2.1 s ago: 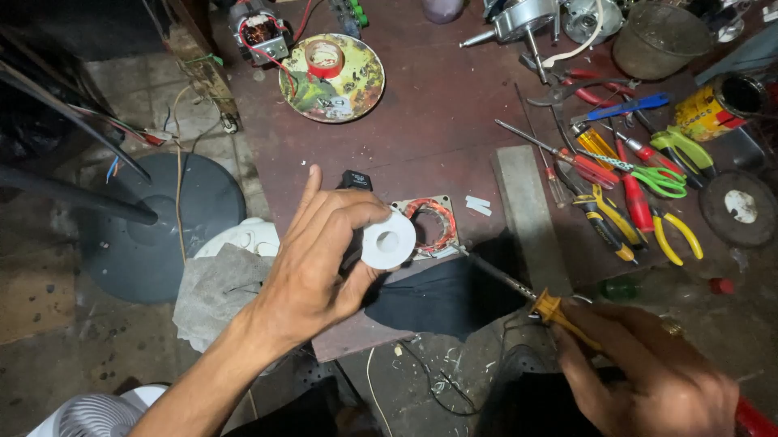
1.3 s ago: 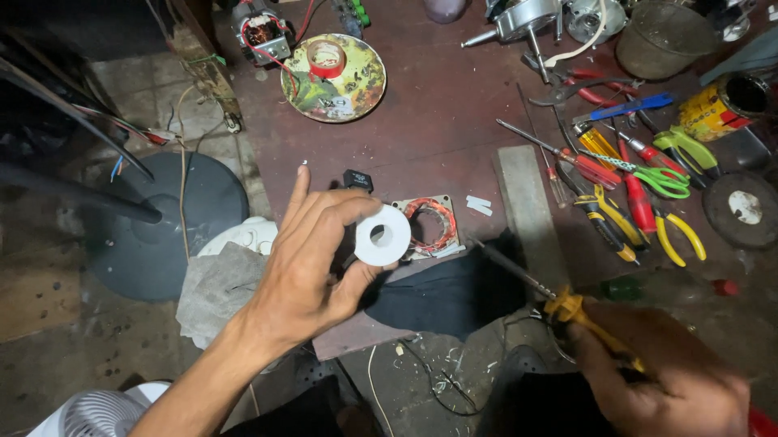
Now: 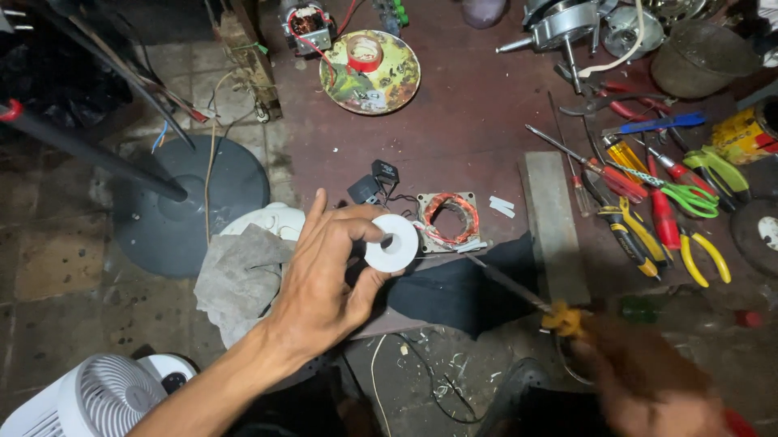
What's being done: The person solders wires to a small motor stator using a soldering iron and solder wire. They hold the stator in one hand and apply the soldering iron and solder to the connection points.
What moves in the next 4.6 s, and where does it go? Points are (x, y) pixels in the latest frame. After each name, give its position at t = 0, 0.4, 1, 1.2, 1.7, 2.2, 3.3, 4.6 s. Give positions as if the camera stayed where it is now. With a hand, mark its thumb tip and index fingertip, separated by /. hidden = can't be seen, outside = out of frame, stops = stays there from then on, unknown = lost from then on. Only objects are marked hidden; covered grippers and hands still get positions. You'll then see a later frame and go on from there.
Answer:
white spool of solder wire: (390, 244) (384, 244) (310, 233) (314, 248) (371, 300) (408, 309) (403, 278) (412, 254)
yellow-handled soldering iron: (563, 320) (606, 251) (500, 199) (490, 197) (479, 197) (496, 184) (494, 195) (558, 205)
copper-wound stator with white cable and capacitor: (449, 221) (449, 221) (449, 221) (449, 221) (450, 222) (446, 217) (433, 228) (443, 233)
left hand: (389, 267)/(376, 241) (392, 269)/(367, 246) (285, 238)/(313, 202) (288, 251)/(332, 217) (407, 303)/(403, 264) (447, 320)/(411, 223) (446, 287)/(408, 203) (456, 273)/(428, 205)
right hand: (585, 350)/(585, 321) (635, 270)/(623, 246) (476, 268)/(492, 190) (470, 266)/(487, 176) (462, 262)/(480, 164) (461, 249)/(487, 176) (455, 229)/(471, 221) (525, 244)/(535, 238)

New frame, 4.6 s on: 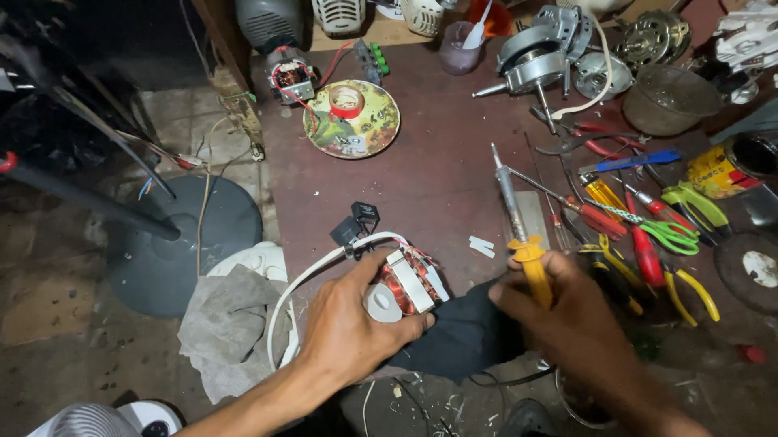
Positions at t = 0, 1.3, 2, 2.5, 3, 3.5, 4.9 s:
white spool of solder wire: (383, 302) (418, 293) (439, 287) (456, 282) (423, 308) (398, 296) (407, 220)
yellow-handled soldering iron: (526, 250) (609, 244) (603, 236) (559, 230) (586, 230) (593, 221) (600, 246)
copper-wound stator with white cable and capacitor: (412, 280) (460, 275) stops
left hand: (425, 322)/(400, 251) (465, 327)/(451, 245) (405, 237)/(388, 224) (472, 307)/(443, 237) (473, 342)/(444, 300) (422, 320)/(386, 263) (405, 246)/(396, 185)
right hand: (495, 290)/(506, 284) (618, 277)/(619, 257) (558, 292)/(574, 272) (499, 299)/(524, 255) (533, 294)/(545, 270) (612, 249)/(596, 230) (638, 254)/(614, 234)

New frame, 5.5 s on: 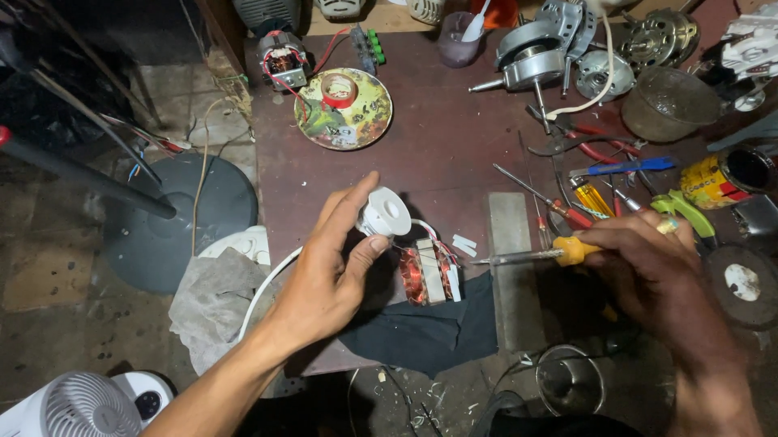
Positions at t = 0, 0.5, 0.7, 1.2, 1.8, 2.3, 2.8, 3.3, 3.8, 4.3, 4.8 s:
white spool of solder wire: (384, 214) (389, 212) (391, 211) (393, 211) (393, 210) (390, 207) (386, 207) (385, 205) (386, 206) (392, 208) (400, 209)
left hand: (378, 236)/(374, 174) (382, 234)/(379, 174) (385, 232)/(384, 171) (386, 232)/(385, 171) (387, 232)/(385, 170) (385, 230)/(380, 168) (381, 230)/(376, 168) (378, 230)/(374, 167) (379, 230)/(375, 166) (386, 234)/(379, 170) (393, 232)/(390, 171)

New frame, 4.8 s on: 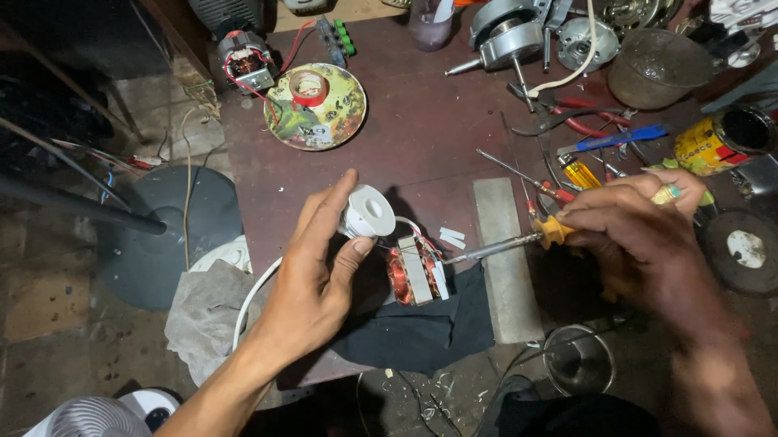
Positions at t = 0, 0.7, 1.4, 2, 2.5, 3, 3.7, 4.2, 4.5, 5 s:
right hand: (577, 234)/(561, 227) (568, 231)/(559, 226) (577, 226)/(560, 220) (575, 221)/(561, 223) (575, 219)/(562, 219) (581, 222)/(565, 220) (588, 222)/(568, 220) (584, 223)/(564, 219) (582, 220)/(563, 219) (587, 225)/(568, 222)

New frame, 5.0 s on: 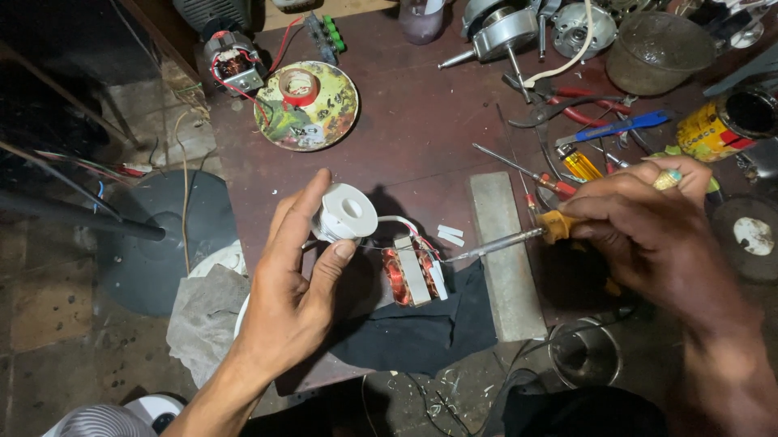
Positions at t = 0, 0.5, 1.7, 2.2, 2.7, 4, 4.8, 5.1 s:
white spool of solder wire: (345, 214) (345, 213) (298, 262) (318, 287) (314, 284) (314, 283) (305, 282) (306, 283)
yellow-handled soldering iron: (552, 227) (548, 229) (546, 233) (533, 237) (530, 235) (541, 235) (566, 236) (562, 234)
left hand: (345, 243)/(325, 174) (344, 244)/(324, 175) (287, 284)/(294, 241) (297, 299)/(322, 263) (293, 295)/(315, 259) (294, 293)/(314, 259) (286, 289)/(308, 255) (287, 292)/(309, 256)
right hand: (585, 220)/(565, 217) (581, 221)/(565, 219) (579, 226)/(555, 226) (554, 229)/(542, 233) (558, 226)/(542, 236) (574, 219)/(552, 233) (600, 238)/(582, 226) (607, 235)/(573, 223)

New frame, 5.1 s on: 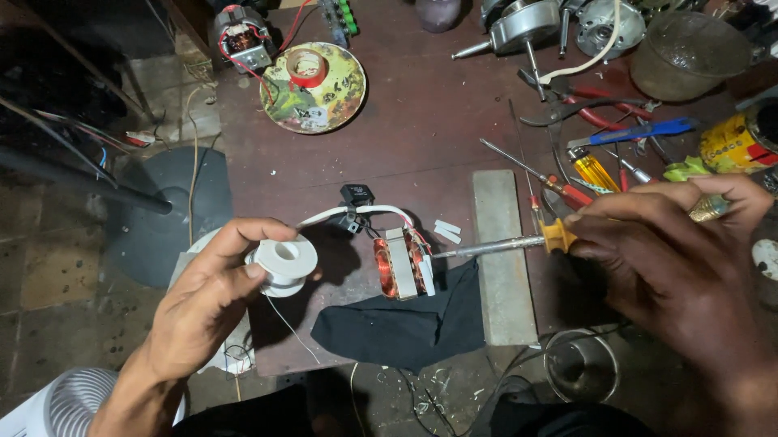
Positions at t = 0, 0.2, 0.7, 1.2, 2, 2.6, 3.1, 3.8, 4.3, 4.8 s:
right hand: (606, 241)/(570, 225) (588, 240)/(567, 227) (597, 238)/(567, 225) (594, 233)/(566, 223) (584, 241)/(571, 227) (589, 245)/(575, 229) (592, 238)/(569, 222) (587, 235)/(568, 221) (594, 237)/(566, 221) (576, 248)/(567, 221)

